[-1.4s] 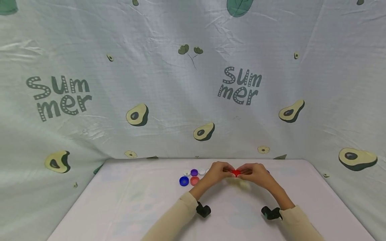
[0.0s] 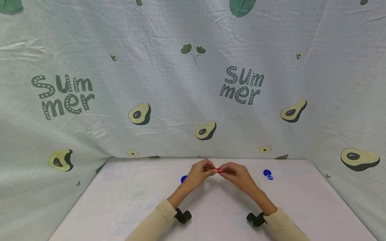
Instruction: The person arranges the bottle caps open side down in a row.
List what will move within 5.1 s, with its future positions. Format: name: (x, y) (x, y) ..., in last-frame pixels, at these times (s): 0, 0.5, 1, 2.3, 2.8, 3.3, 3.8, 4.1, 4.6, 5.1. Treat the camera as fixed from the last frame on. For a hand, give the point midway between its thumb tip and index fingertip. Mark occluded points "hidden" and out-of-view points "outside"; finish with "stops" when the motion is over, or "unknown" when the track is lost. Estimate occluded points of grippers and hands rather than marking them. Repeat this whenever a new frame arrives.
red bottle cap: (218, 171) (215, 167) (213, 167) (206, 174) (206, 177) (207, 177) (206, 176) (206, 177) stops
left hand: (214, 170) (212, 168) (208, 167) (201, 176) (201, 178) (203, 178) (202, 177) stops
right hand: (217, 174) (216, 167) (212, 168) (205, 176) (205, 178) (207, 178) (205, 177) (205, 178) (203, 179) (205, 176)

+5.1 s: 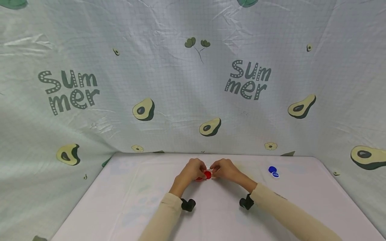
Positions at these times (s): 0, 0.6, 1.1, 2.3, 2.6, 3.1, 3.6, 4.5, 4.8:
white bottle cap with blue label: (276, 175) (276, 175) (276, 175) (277, 175) (276, 176) (274, 177) (261, 176) (249, 173) (244, 171)
left hand: (204, 174) (219, 173) (244, 172) (271, 178) (271, 177) (269, 177) (256, 176) (245, 174) (241, 172)
right hand: (209, 173) (248, 164) (274, 168) (275, 176) (274, 177) (271, 178) (259, 176) (248, 174) (245, 174)

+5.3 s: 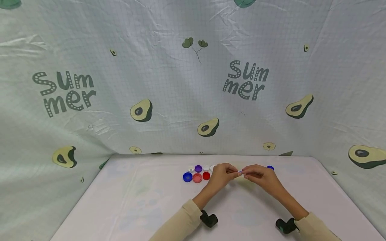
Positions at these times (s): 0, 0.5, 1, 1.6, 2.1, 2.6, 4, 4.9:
white bottle cap with blue label: (240, 172) (238, 169) (233, 167) (225, 170) (217, 170) (212, 173) (216, 175) (216, 175)
left hand: (237, 173) (233, 167) (230, 168) (221, 171) (214, 171) (209, 174) (212, 174) (227, 170)
right hand: (242, 175) (239, 169) (233, 169) (224, 171) (217, 171) (212, 173) (216, 174) (237, 166)

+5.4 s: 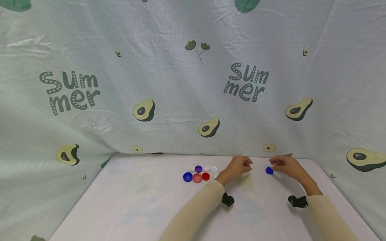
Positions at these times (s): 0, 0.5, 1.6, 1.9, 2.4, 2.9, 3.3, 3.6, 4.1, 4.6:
small blue bottle cap: (269, 171) (271, 170) (260, 165) (252, 165) (242, 169) (230, 168) (218, 165) (213, 165) (201, 166) (194, 170)
left hand: (248, 167) (266, 169) (257, 166) (250, 166) (239, 169) (226, 168) (212, 167) (206, 168) (197, 168) (190, 171)
right hand: (267, 165) (270, 171) (259, 167) (251, 166) (241, 170) (229, 171) (218, 167) (212, 166) (201, 168) (194, 172)

